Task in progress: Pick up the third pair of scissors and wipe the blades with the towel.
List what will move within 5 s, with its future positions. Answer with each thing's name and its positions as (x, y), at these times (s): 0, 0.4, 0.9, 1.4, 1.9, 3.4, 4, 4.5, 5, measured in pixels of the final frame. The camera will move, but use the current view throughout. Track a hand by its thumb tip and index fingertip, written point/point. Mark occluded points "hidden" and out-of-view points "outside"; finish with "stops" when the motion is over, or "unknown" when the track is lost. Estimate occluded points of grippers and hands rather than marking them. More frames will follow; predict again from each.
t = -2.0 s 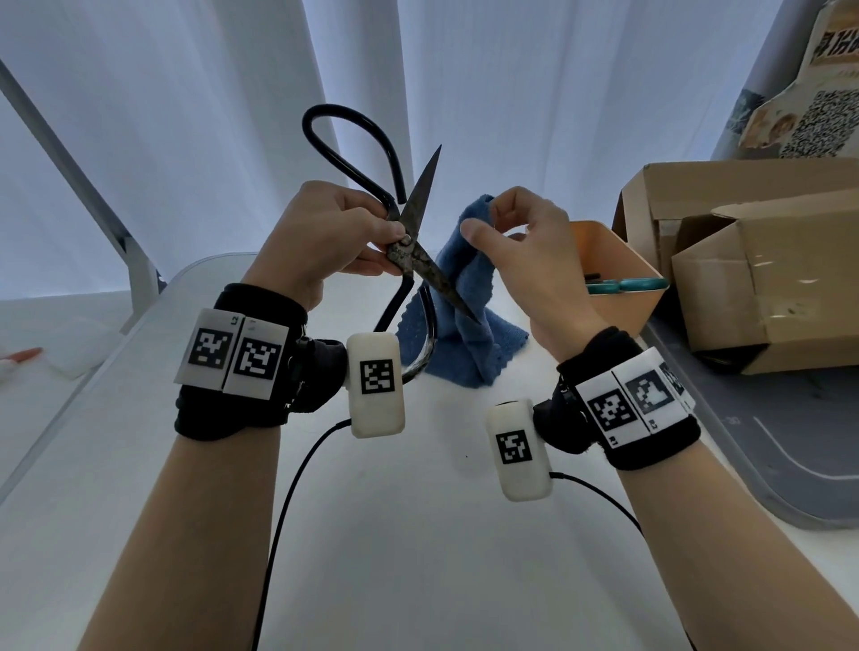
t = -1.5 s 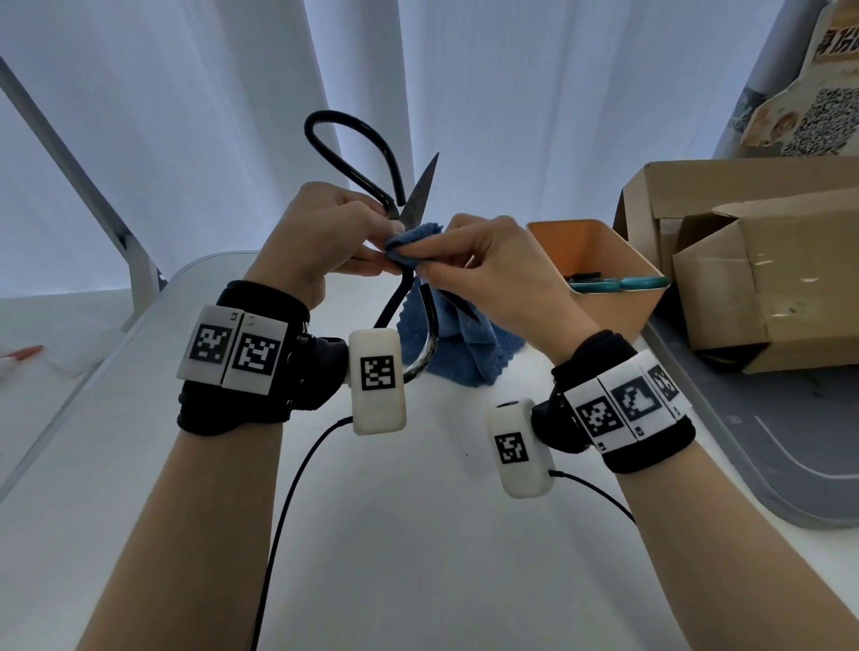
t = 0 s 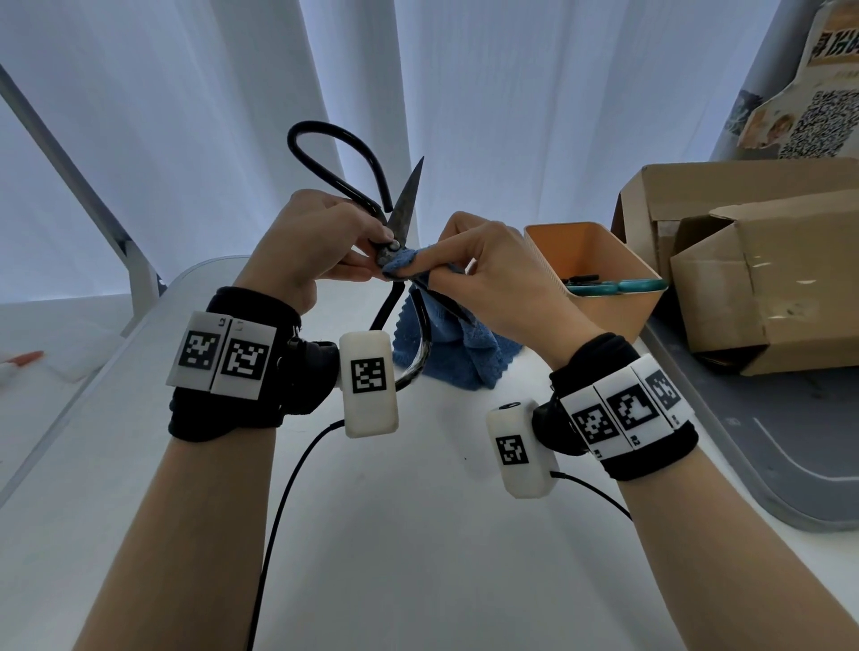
black-handled metal scissors: (391, 252) (393, 251) (391, 250) (389, 251) (393, 252) (410, 250) (399, 245) (417, 253) (403, 251)
left hand: (384, 234)/(390, 235) (387, 234)/(393, 236) (384, 232)/(393, 233) (383, 231)/(389, 233) (387, 234)/(393, 238) (403, 234)/(413, 237) (390, 225)/(398, 228) (410, 234)/(414, 234) (398, 233)/(405, 236)
right hand: (427, 261)/(394, 250) (422, 263)/(385, 248) (429, 258)/(394, 251) (429, 257)/(396, 251) (434, 257)/(397, 249) (411, 265)/(428, 247) (446, 238)/(449, 237) (429, 274)/(430, 277) (451, 245)/(433, 253)

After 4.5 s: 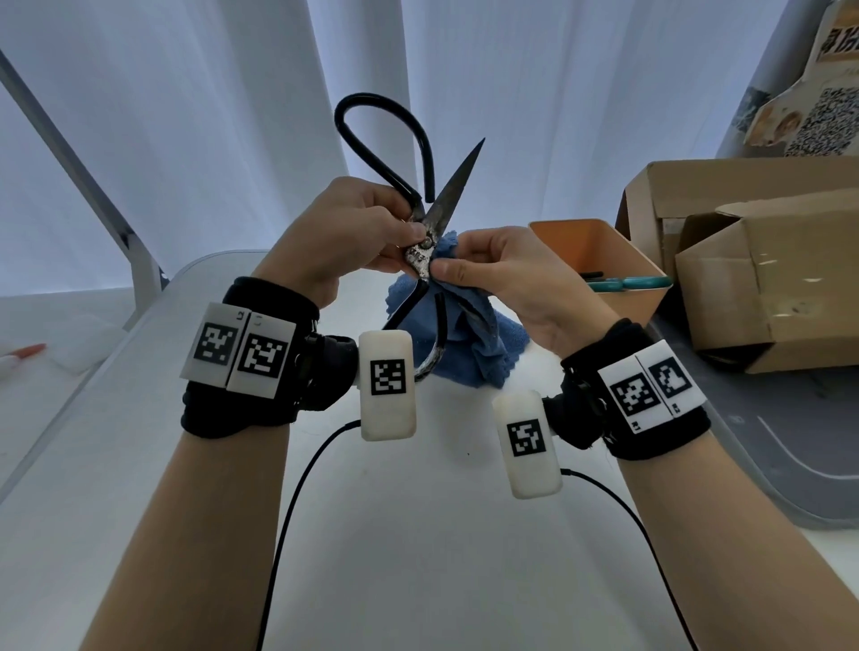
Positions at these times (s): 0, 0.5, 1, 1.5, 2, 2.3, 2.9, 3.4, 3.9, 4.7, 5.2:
right hand: (433, 269)/(434, 272) (456, 239)/(438, 248) (440, 264)/(456, 235) (443, 267)/(458, 234) (446, 281)/(453, 238) (445, 252)/(459, 231) (439, 278)/(461, 242) (434, 275)/(461, 242) (446, 266)/(469, 238) (438, 266)/(463, 241) (449, 267)/(465, 242)

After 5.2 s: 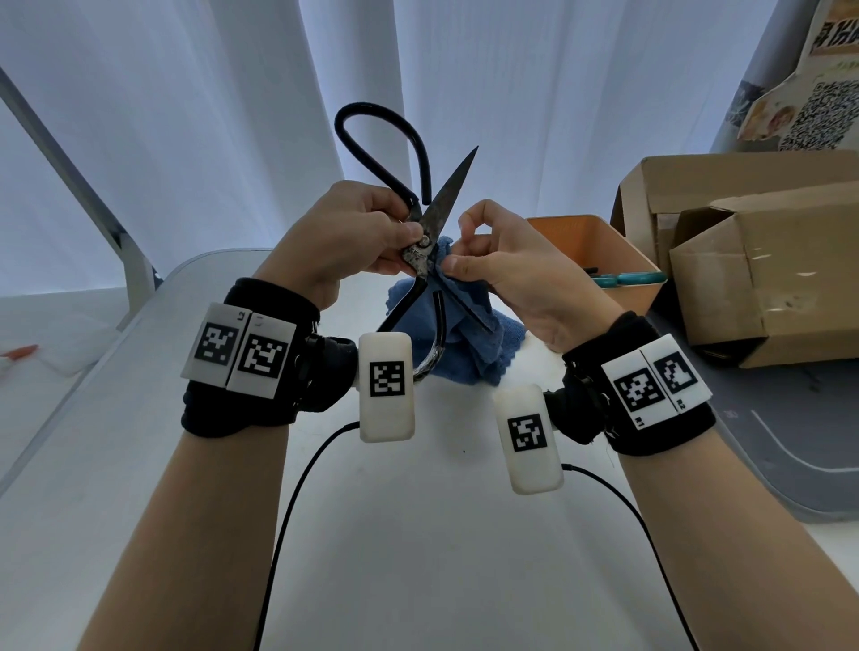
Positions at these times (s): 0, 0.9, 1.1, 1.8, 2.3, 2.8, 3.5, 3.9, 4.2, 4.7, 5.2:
blue towel: (462, 319) (459, 321) (461, 315) (456, 303) (456, 319) stops
left hand: (412, 227)/(419, 225) (414, 226)/(421, 227) (406, 226)/(411, 225) (396, 223)/(402, 222) (413, 229)/(417, 229) (415, 232)/(419, 231) (412, 229)/(415, 225) (412, 231)/(416, 228) (411, 232)/(417, 230) (410, 229)/(415, 229) (406, 226)/(410, 222)
right hand: (443, 264)/(458, 239) (433, 242)/(454, 244) (467, 216)/(477, 222) (462, 240)/(459, 194) (445, 267)/(450, 236) (448, 287)/(438, 237) (447, 287)/(430, 232) (449, 288)/(429, 237) (454, 283)/(436, 234) (445, 286)/(436, 243) (443, 283)/(435, 241)

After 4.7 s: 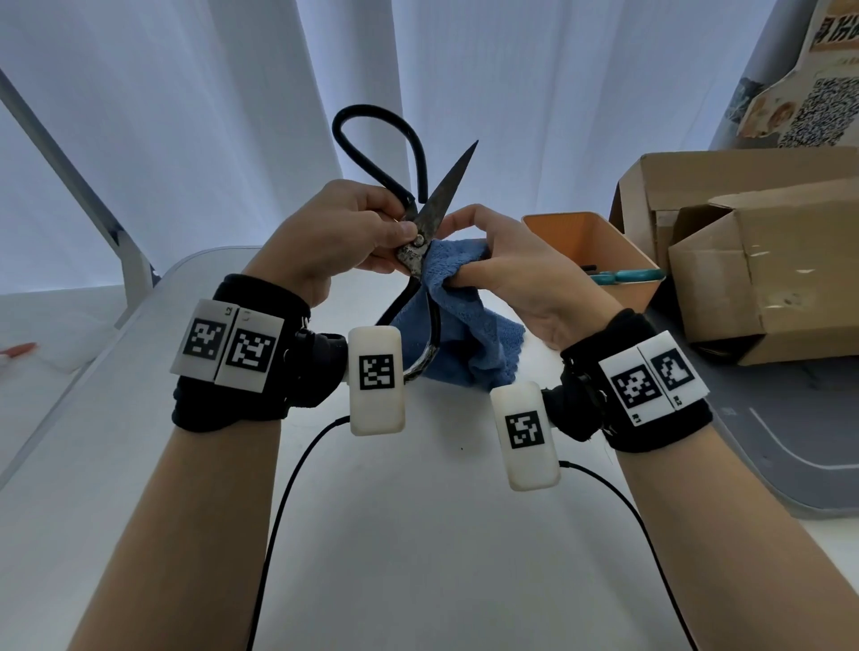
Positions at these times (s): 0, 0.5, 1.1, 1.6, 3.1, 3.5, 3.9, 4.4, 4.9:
black-handled metal scissors: (415, 246) (411, 242) (416, 246) (409, 243) (407, 241) (359, 221) (372, 224) (397, 237) (405, 235)
left hand: (408, 226)/(413, 225) (404, 222)/(407, 218) (409, 225)/(413, 225) (402, 223)/(408, 224) (401, 220)/(405, 219) (350, 200)/(358, 199) (364, 203)/(373, 201) (391, 217)/(398, 218) (396, 215)/(402, 215)
right hand: (443, 283)/(434, 240) (441, 280)/(433, 238) (442, 284)/(433, 241) (437, 278)/(435, 242) (429, 271)/(436, 244) (490, 212)/(490, 204) (485, 245)/(486, 229) (456, 242)/(435, 242) (427, 263)/(436, 240)

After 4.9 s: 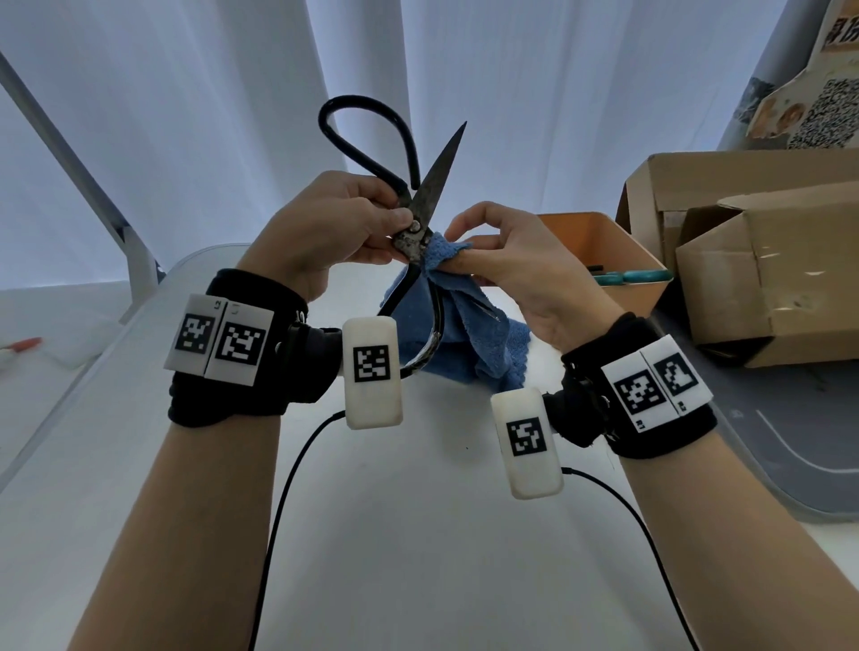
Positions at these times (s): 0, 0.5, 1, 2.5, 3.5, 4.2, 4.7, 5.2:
left hand: (403, 213)/(410, 214) (403, 218)/(406, 214) (400, 217)/(406, 216) (412, 223)/(417, 223) (411, 213)/(417, 213) (435, 220)/(425, 215) (427, 218)/(420, 213) (416, 215)/(407, 211)
right hand: (434, 261)/(444, 239) (440, 280)/(434, 242) (442, 287)/(433, 247) (439, 276)/(439, 242) (444, 265)/(456, 239) (436, 258)/(450, 238) (453, 276)/(453, 240) (442, 269)/(459, 247)

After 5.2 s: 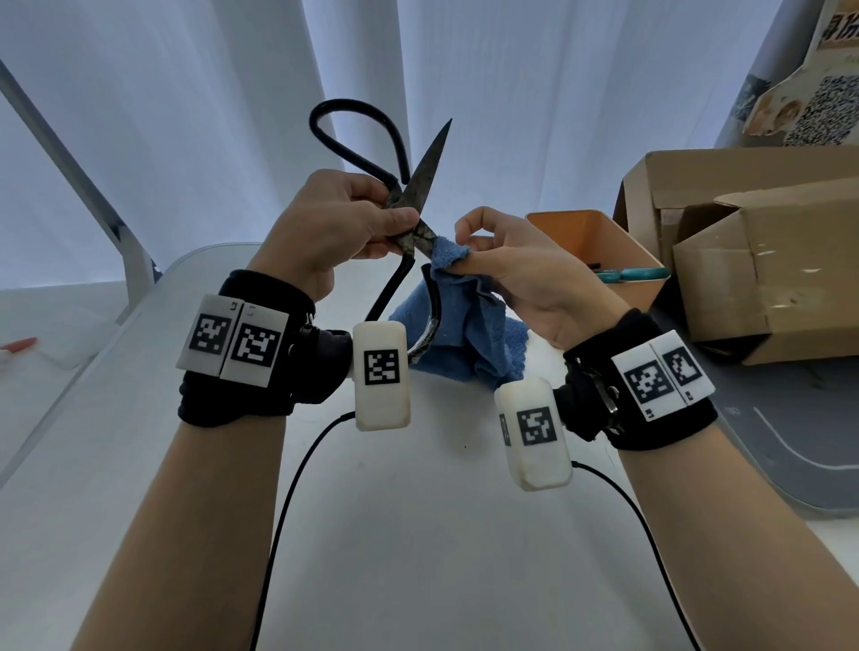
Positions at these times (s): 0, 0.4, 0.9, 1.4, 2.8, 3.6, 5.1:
black-handled metal scissors: (407, 228) (408, 227) (397, 227) (400, 226) (364, 215) (384, 222) (420, 237)
left hand: (412, 214)/(404, 209) (415, 211)/(405, 206) (408, 213)/(398, 208) (405, 211)/(392, 205) (370, 202)/(368, 200) (389, 209)/(383, 202) (429, 225)/(417, 218)
right hand: (439, 267)/(456, 245) (435, 264)/(454, 247) (452, 281)/(448, 246) (443, 275)/(451, 249) (473, 239)/(471, 222) (437, 267)/(440, 246) (435, 246)/(449, 221)

